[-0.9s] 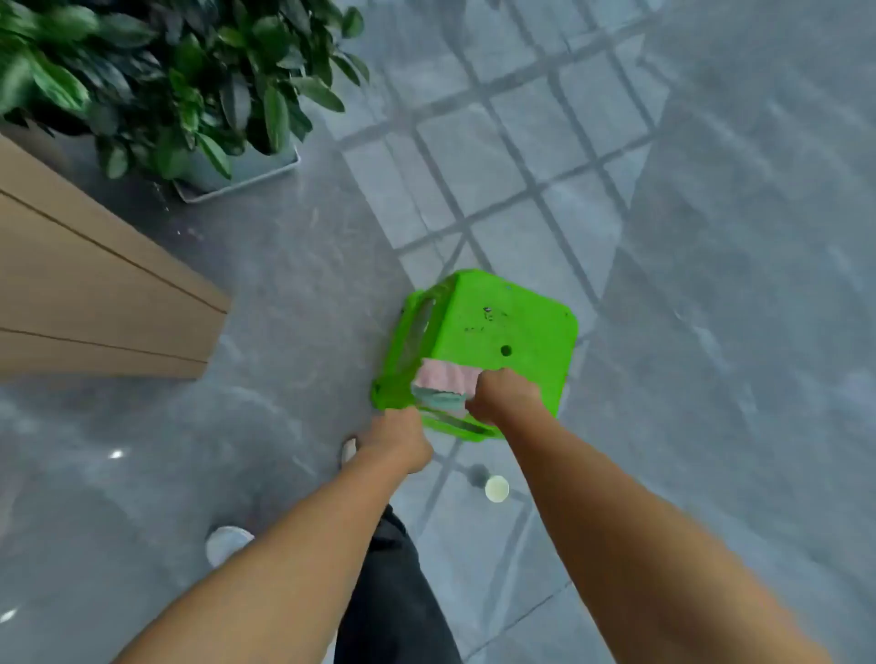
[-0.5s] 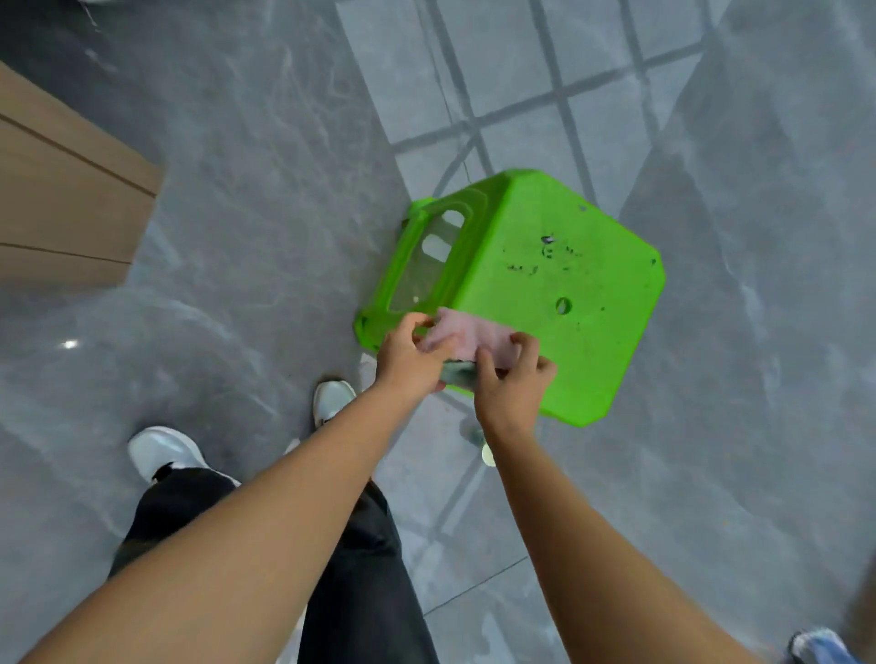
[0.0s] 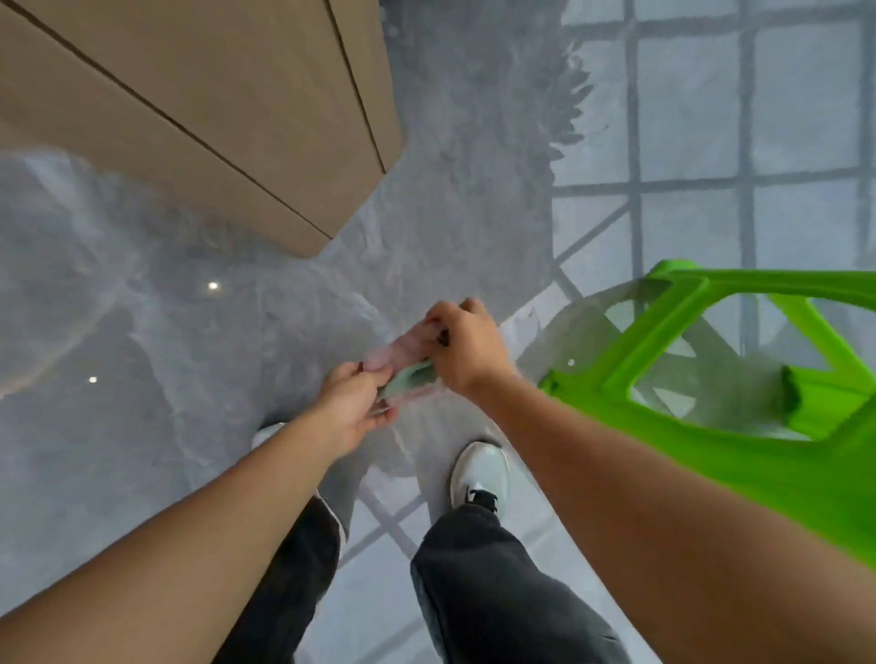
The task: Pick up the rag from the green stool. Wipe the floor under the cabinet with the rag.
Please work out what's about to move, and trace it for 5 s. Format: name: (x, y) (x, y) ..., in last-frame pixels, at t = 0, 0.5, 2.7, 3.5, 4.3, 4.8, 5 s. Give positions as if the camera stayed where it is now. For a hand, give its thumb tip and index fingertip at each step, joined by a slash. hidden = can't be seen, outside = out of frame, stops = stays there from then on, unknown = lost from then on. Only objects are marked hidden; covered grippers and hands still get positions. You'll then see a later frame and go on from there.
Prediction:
pink and green rag: (408, 364) (358, 270) (180, 208) (247, 270) (287, 331) (307, 342) (320, 352)
left hand: (393, 368)/(395, 368) (332, 317)/(320, 314) (287, 344)/(246, 341) (288, 342)/(245, 340) (284, 344)/(243, 338) (305, 334)/(300, 346) (314, 339)/(312, 343)
right hand: (435, 339)/(426, 322) (351, 314)/(338, 281) (152, 265)/(158, 214) (226, 325)/(218, 278) (280, 321)/(289, 306) (323, 401)/(332, 401) (344, 375)/(352, 376)

